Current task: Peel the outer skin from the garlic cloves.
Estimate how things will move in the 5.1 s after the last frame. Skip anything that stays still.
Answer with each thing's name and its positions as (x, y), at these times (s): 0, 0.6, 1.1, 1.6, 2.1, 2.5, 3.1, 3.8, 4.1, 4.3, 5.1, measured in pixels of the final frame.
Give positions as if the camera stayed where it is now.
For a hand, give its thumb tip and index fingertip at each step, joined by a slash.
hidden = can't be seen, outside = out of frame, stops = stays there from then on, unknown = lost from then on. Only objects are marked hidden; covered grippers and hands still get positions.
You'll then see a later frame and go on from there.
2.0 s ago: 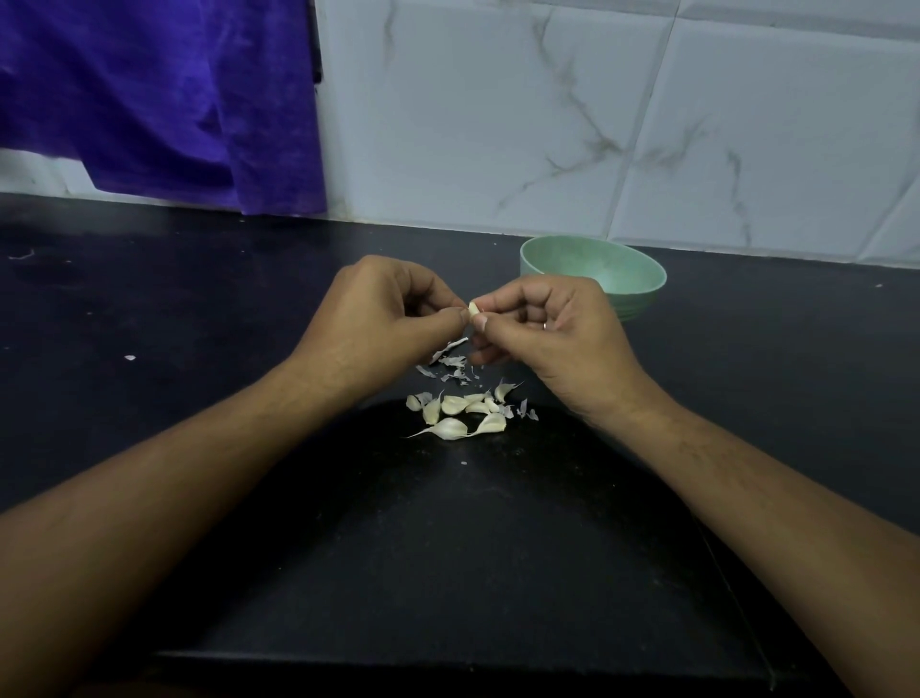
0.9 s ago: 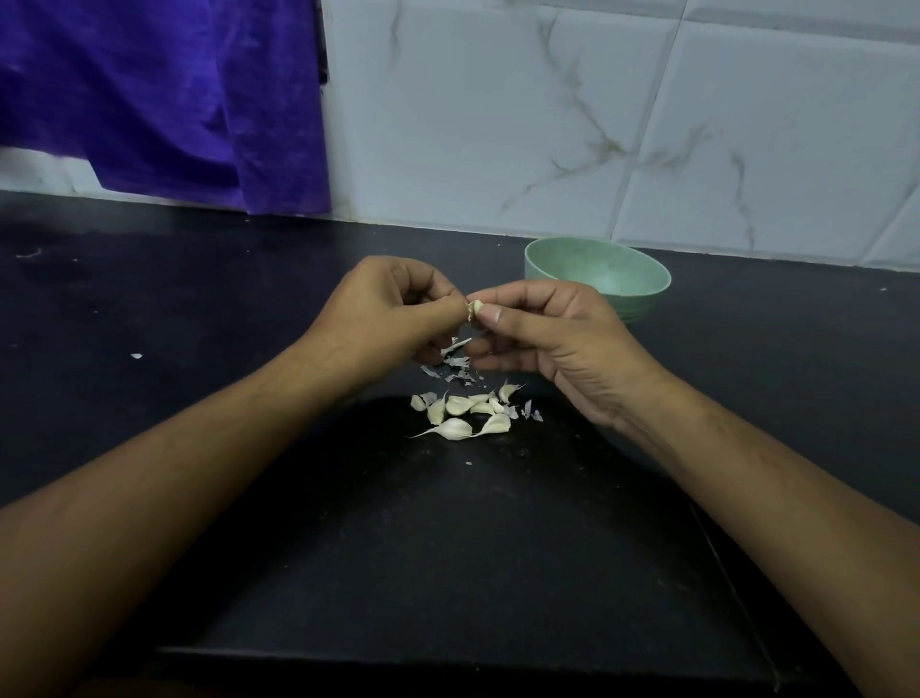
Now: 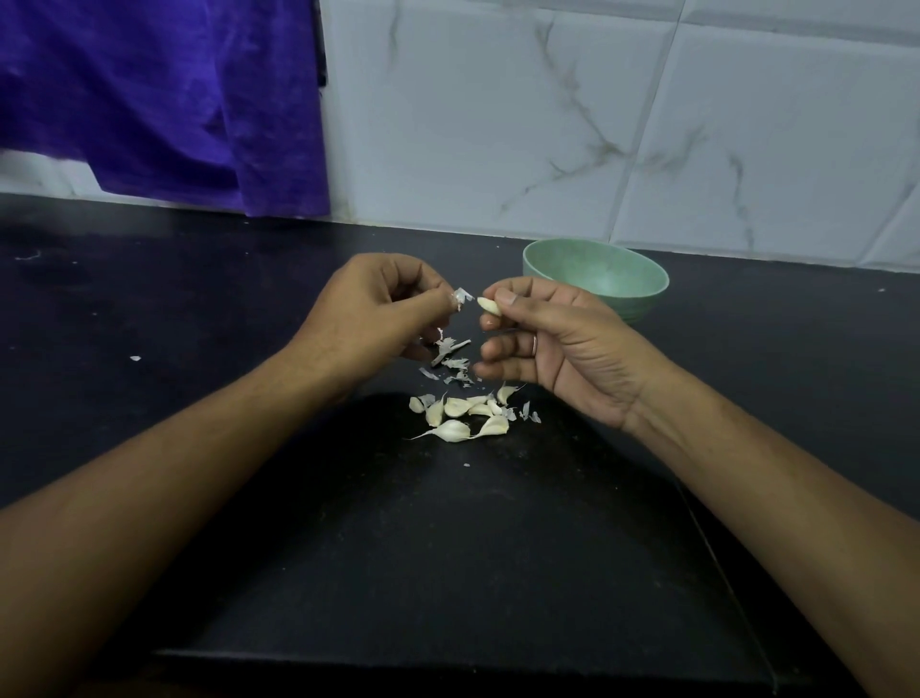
small garlic clove: (489, 305) (515, 267) (582, 237) hidden hidden hidden hidden hidden hidden hidden hidden
garlic clove with pointed tip: (505, 393) (505, 393) (505, 393) (505, 393) (505, 393) (503, 396) (488, 326) (486, 321) (484, 318) (486, 312) (478, 309)
left hand: (446, 301)/(446, 314) (457, 317)/(436, 315) (471, 327)/(444, 337) (469, 332)/(446, 333) (464, 300)/(431, 348) (449, 322)/(476, 320) (447, 311)/(466, 329) (475, 328)/(472, 330) (473, 325)/(470, 330) (473, 319)/(471, 325) (455, 321)/(462, 328)
right hand: (492, 303)/(483, 303) (517, 281)/(501, 255) (589, 237)/(603, 228) (616, 255)/(610, 249) (512, 352)/(508, 344) (509, 399)/(497, 387) (494, 333)/(492, 323) (488, 332)/(486, 321) (487, 331)/(487, 319) (489, 327)/(488, 313) (480, 323)/(481, 309)

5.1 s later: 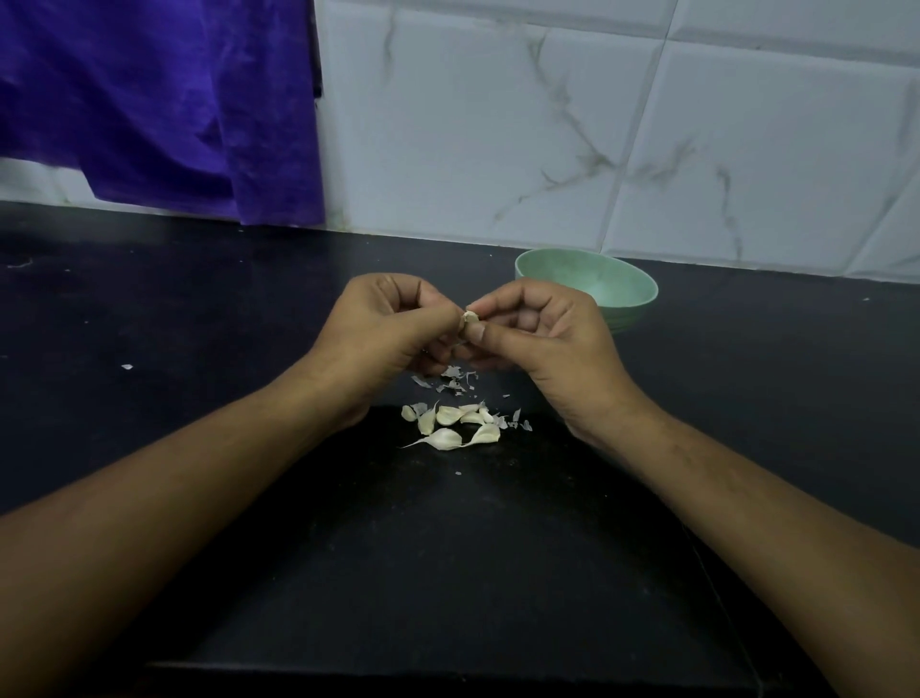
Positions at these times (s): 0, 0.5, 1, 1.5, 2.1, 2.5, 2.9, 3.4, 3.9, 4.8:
garlic clove with pointed tip: (470, 318) (498, 281) (486, 299) (473, 319) (472, 327) (467, 327) (473, 316) (469, 322) (472, 350) (469, 325)
left hand: (448, 330)/(454, 337) (451, 329)/(444, 340) (454, 316)/(441, 328) (459, 314)/(459, 323) (461, 320)/(461, 332) (460, 327)/(457, 337) (461, 319)/(459, 330) (457, 323)/(455, 334) (467, 344)/(464, 351) (458, 327)/(455, 341)
right hand: (472, 331)/(472, 317) (494, 297)/(497, 279) (492, 308)/(479, 293) (485, 327)/(478, 320) (480, 330)/(480, 323) (476, 331)/(473, 325) (483, 319)/(482, 312) (479, 324)/(476, 319) (482, 350)/(476, 347) (473, 338)/(470, 314)

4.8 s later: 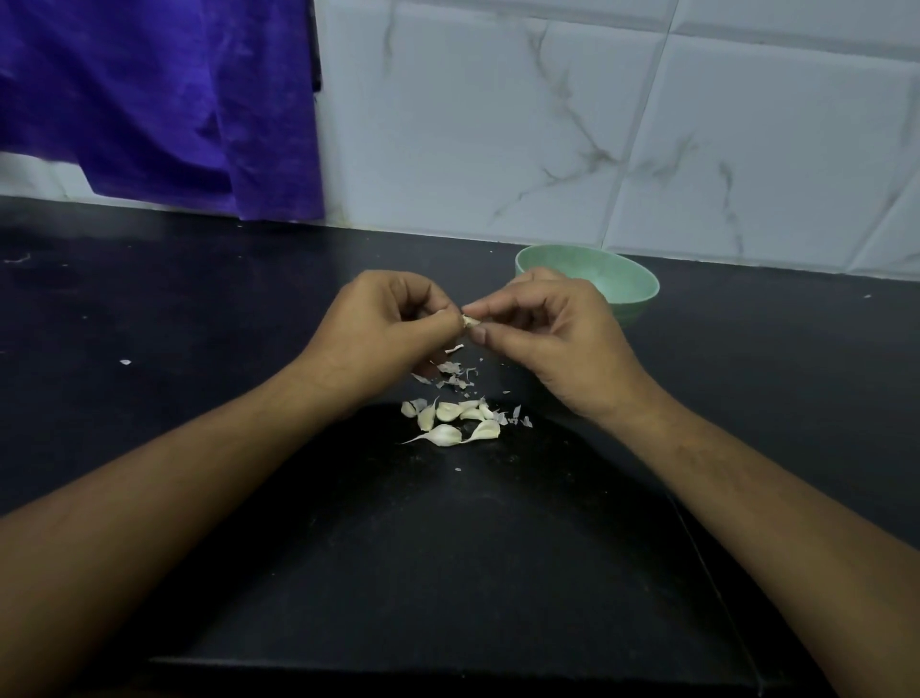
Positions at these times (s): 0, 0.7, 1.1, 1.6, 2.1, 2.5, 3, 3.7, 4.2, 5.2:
garlic clove with pointed tip: (470, 321) (492, 281) (483, 309) (472, 322) (471, 317) (466, 319) (476, 307) (479, 316) (471, 316) (470, 320)
left hand: (459, 323)/(455, 337) (440, 311)/(437, 328) (444, 317)/(421, 330) (463, 309)/(464, 315) (467, 314)/(464, 321) (459, 315)/(455, 327) (435, 310)/(439, 323) (454, 329)/(436, 323) (478, 318)/(463, 319) (461, 310)/(461, 317)
right hand: (473, 334)/(471, 310) (503, 287)/(486, 280) (493, 311)/(483, 297) (479, 331)/(475, 318) (481, 330)/(477, 313) (476, 326)/(467, 306) (487, 318)/(484, 302) (489, 315)/(483, 304) (481, 328)/(477, 315) (480, 326)/(477, 315)

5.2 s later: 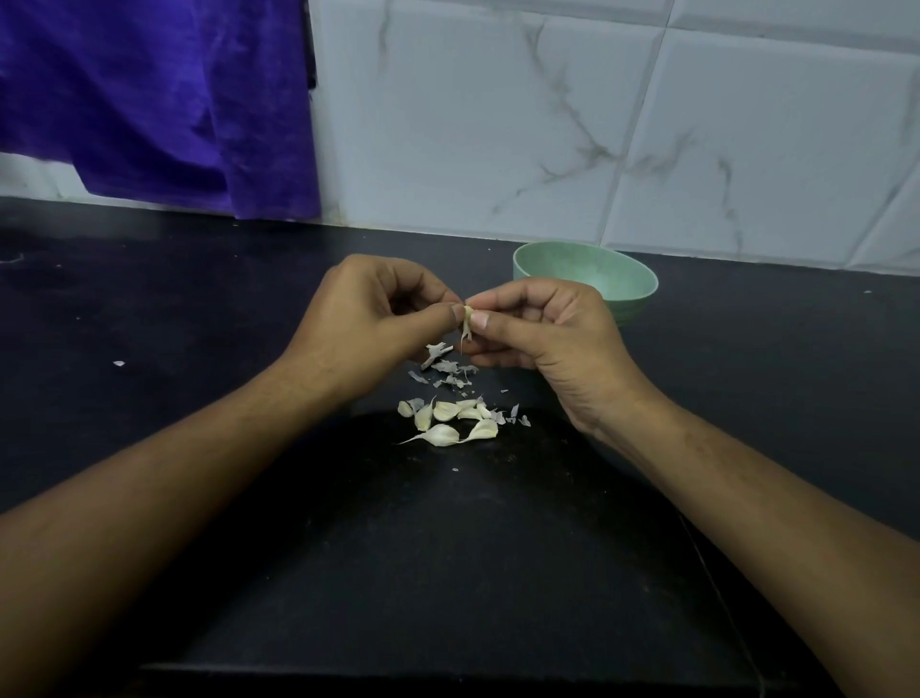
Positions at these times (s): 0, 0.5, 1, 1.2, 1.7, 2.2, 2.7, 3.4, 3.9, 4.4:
garlic clove with pointed tip: (467, 318) (462, 316) (464, 317) (465, 314) (465, 307) (490, 289) (476, 304) (462, 316) (470, 300) (469, 308)
left hand: (458, 308)/(458, 315) (455, 305)/(450, 317) (457, 308)/(455, 317) (460, 305)/(456, 313) (451, 305)/(451, 318) (439, 297)/(444, 323) (468, 315)/(461, 316) (443, 320)/(444, 336) (467, 319)/(459, 340) (466, 318)/(457, 337)
right hand: (477, 324)/(474, 314) (473, 321)/(467, 311) (475, 321)/(470, 312) (477, 320)/(470, 312) (474, 318)/(467, 304) (495, 294)/(484, 278) (487, 313)/(485, 301) (476, 317)/(472, 309) (482, 310)/(477, 300) (482, 312)/(480, 295)

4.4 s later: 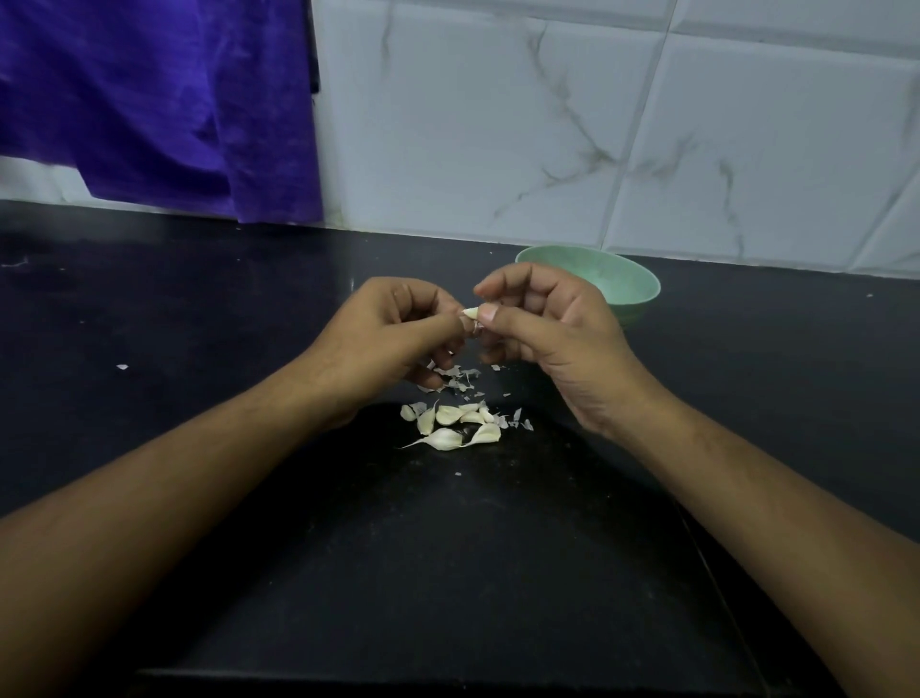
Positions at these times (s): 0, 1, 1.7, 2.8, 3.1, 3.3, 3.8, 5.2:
garlic clove with pointed tip: (471, 312) (497, 288) (478, 309) (472, 331) (476, 323) (472, 331) (469, 334) (474, 321)
left hand: (468, 322)/(459, 341) (440, 310)/(444, 331) (448, 318)/(458, 312) (458, 324)/(454, 337) (469, 312)/(467, 324) (473, 322)/(461, 332) (465, 321)/(457, 332) (453, 327)/(456, 334)
right hand: (484, 316)/(482, 299) (511, 296)/(510, 283) (493, 318)/(493, 306) (481, 331)/(480, 318) (487, 323)/(487, 314) (481, 330)/(482, 318) (480, 335)/(479, 321) (482, 325)/(484, 315)

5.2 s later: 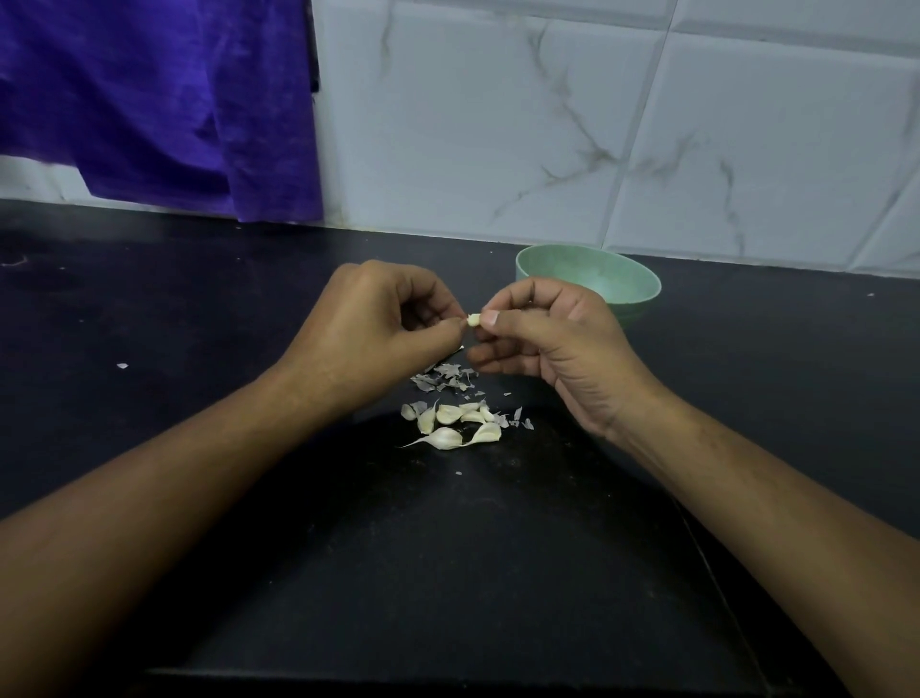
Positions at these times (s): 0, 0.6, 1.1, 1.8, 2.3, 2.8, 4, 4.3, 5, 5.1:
garlic clove with pointed tip: (474, 319) (470, 307) (491, 292) (471, 317) (472, 319) (469, 316) (492, 299) (492, 298) (485, 304) (481, 308)
left hand: (453, 326)/(457, 333) (452, 323)/(450, 336) (457, 307)/(445, 331) (462, 309)/(456, 327) (458, 315)/(458, 329) (462, 312)/(455, 321) (458, 317)/(438, 320) (453, 323)/(446, 318) (456, 296)/(456, 309) (471, 295)/(462, 317)
right hand: (483, 324)/(485, 314) (475, 325)/(473, 313) (493, 315)/(493, 302) (481, 327)/(473, 311) (481, 326)/(475, 314) (478, 325)/(471, 313) (491, 310)/(498, 294) (494, 309)/(498, 296) (488, 318)/(486, 304) (487, 321)/(480, 304)

